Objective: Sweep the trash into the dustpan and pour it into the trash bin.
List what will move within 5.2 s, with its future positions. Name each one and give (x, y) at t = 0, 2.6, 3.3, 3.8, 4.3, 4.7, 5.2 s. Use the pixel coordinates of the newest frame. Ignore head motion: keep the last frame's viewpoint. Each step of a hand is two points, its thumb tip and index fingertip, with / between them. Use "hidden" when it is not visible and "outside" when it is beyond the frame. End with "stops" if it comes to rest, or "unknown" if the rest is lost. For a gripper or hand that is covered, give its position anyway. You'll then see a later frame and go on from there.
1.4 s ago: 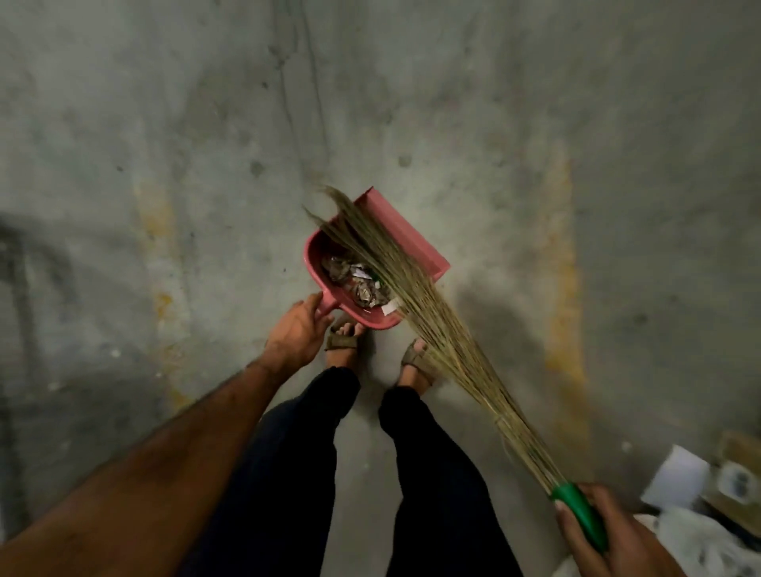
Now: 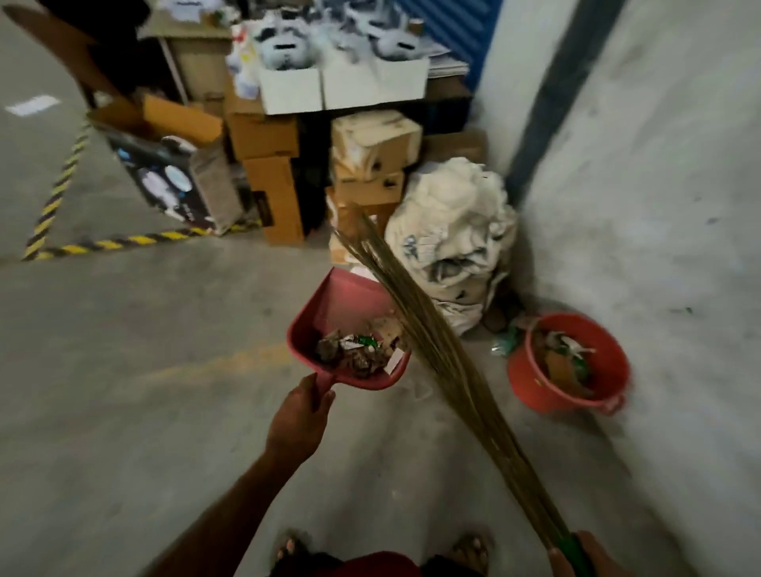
red plastic dustpan: hidden hidden hidden (581, 301) (515, 300) (429, 254) (408, 317)
grass broom with green handle: hidden hidden hidden (684, 477) (574, 454) (466, 405) (440, 405)

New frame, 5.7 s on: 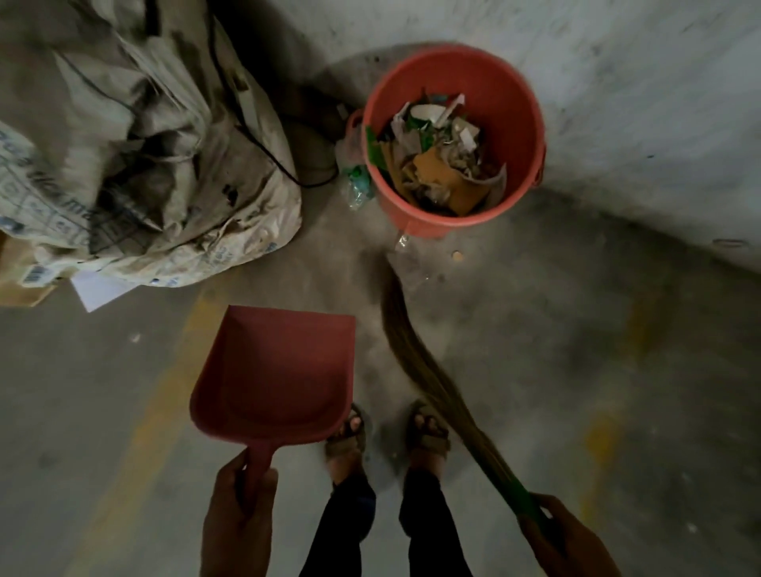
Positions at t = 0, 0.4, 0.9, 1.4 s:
red plastic dustpan: (277, 377) (326, 382) (341, 402) (340, 398)
grass broom with green handle: (461, 419) (536, 389) (509, 415) (524, 397)
clear plastic wrapper: (401, 243) (426, 272) (413, 286) (411, 293)
left hand: (276, 469)/(254, 449) (318, 471)/(301, 447) (329, 482)/(312, 458) (326, 469)/(314, 448)
right hand: (516, 522)/(524, 505) (558, 474)/(574, 444) (547, 522)/(563, 476) (560, 512)/(575, 458)

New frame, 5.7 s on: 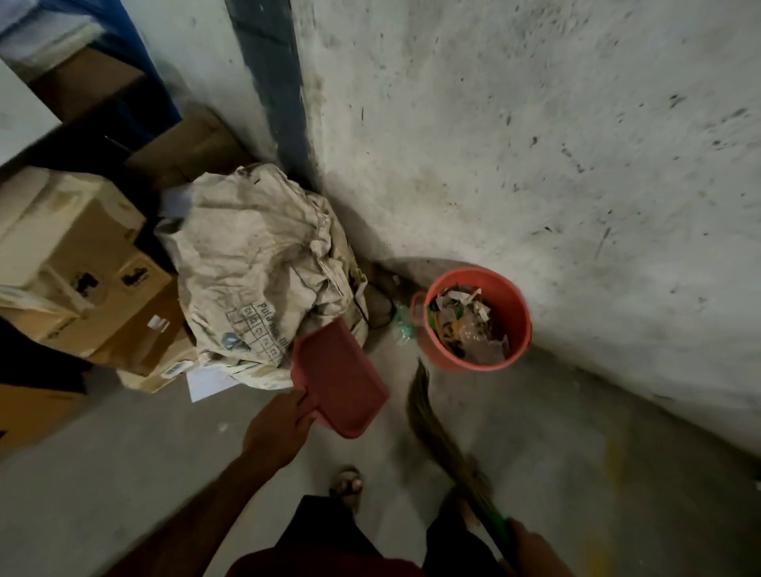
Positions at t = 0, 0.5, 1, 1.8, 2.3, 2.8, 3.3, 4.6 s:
red plastic dustpan: (339, 378) (352, 391) (338, 391) (387, 371) (436, 358) (373, 394) (343, 451) (361, 441)
grass broom with green handle: (458, 470) (448, 432) (430, 375) (519, 428) (558, 429) (504, 465) (419, 378) (464, 440)
crushed green plastic bottle: (404, 324) (404, 324) (404, 324) (404, 324) (405, 322) (407, 320) (408, 317) (406, 388)
left hand: (314, 413)/(313, 401) (322, 429)/(315, 413) (304, 440)/(302, 418) (345, 413)/(340, 387) (407, 390)/(393, 364) (352, 431)/(342, 414) (343, 528)/(334, 505) (347, 475)/(342, 461)
right hand: (483, 564)/(504, 518) (469, 483)/(471, 465) (436, 421)/(441, 399) (523, 503)/(538, 477) (575, 522)/(586, 491) outside/(548, 533) (430, 424)/(435, 403) (492, 521)/(493, 479)

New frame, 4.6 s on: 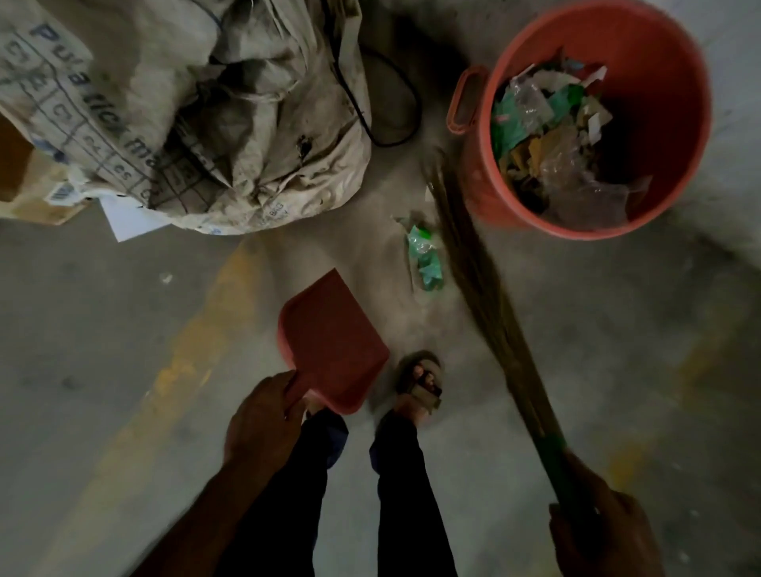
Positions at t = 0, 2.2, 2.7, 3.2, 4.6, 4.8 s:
red plastic dustpan: (333, 343) outside hidden hidden hidden hidden
crushed green plastic bottle: (423, 257) (633, 98) (644, 134) (644, 134) (644, 134) hidden
left hand: (303, 399)/(298, 372) outside unknown

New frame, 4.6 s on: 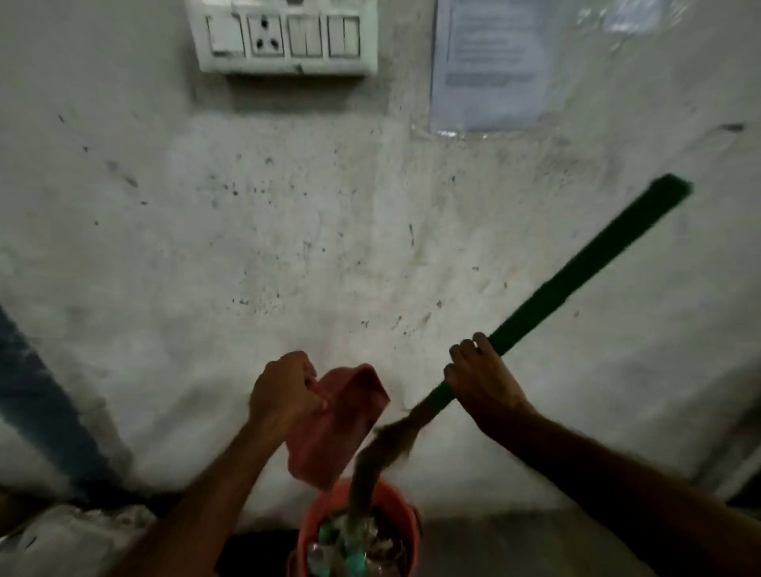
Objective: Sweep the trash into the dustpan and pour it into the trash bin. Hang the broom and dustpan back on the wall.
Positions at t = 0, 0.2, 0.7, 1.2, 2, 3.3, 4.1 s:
red plastic dustpan: (335, 425) (337, 414) (410, 348) (603, 298) outside outside outside
grass broom with green handle: (446, 393) (454, 332) (513, 228) (748, 201) outside outside outside
left hand: (327, 411)/(312, 384) (352, 345)/(339, 337) (488, 162)/(477, 173) (711, 71)/(682, 90) outside outside outside
right hand: (469, 381)/(466, 378) (473, 331)/(468, 329) (501, 216)/(494, 189) (709, 163)/(735, 118) outside outside outside

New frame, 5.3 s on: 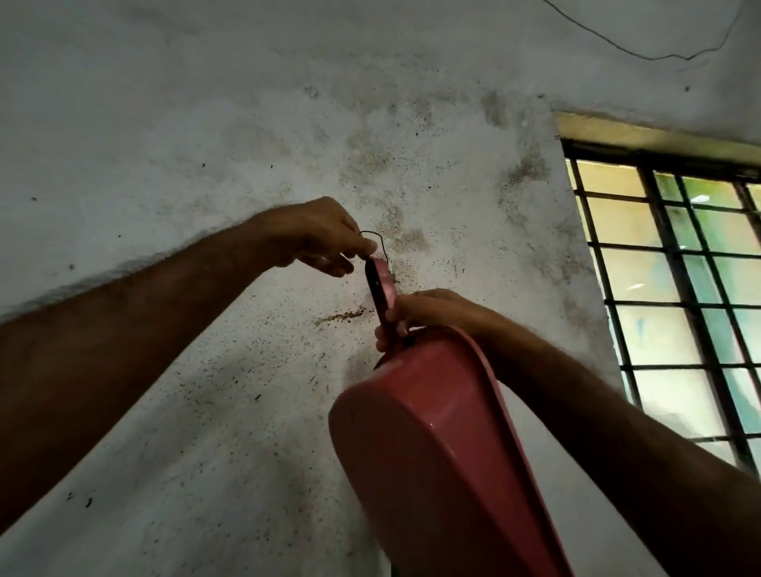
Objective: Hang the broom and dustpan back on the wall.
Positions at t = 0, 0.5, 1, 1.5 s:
red plastic dustpan: (440, 458) (417, 461) (416, 461) (412, 484)
left hand: (378, 248)/(367, 256) (406, 253)/(398, 264) (393, 264)/(389, 272) (384, 287)/(385, 291)
right hand: (391, 318)/(387, 332) (391, 294)/(402, 284) (398, 286)/(399, 275) (394, 304)/(396, 295)

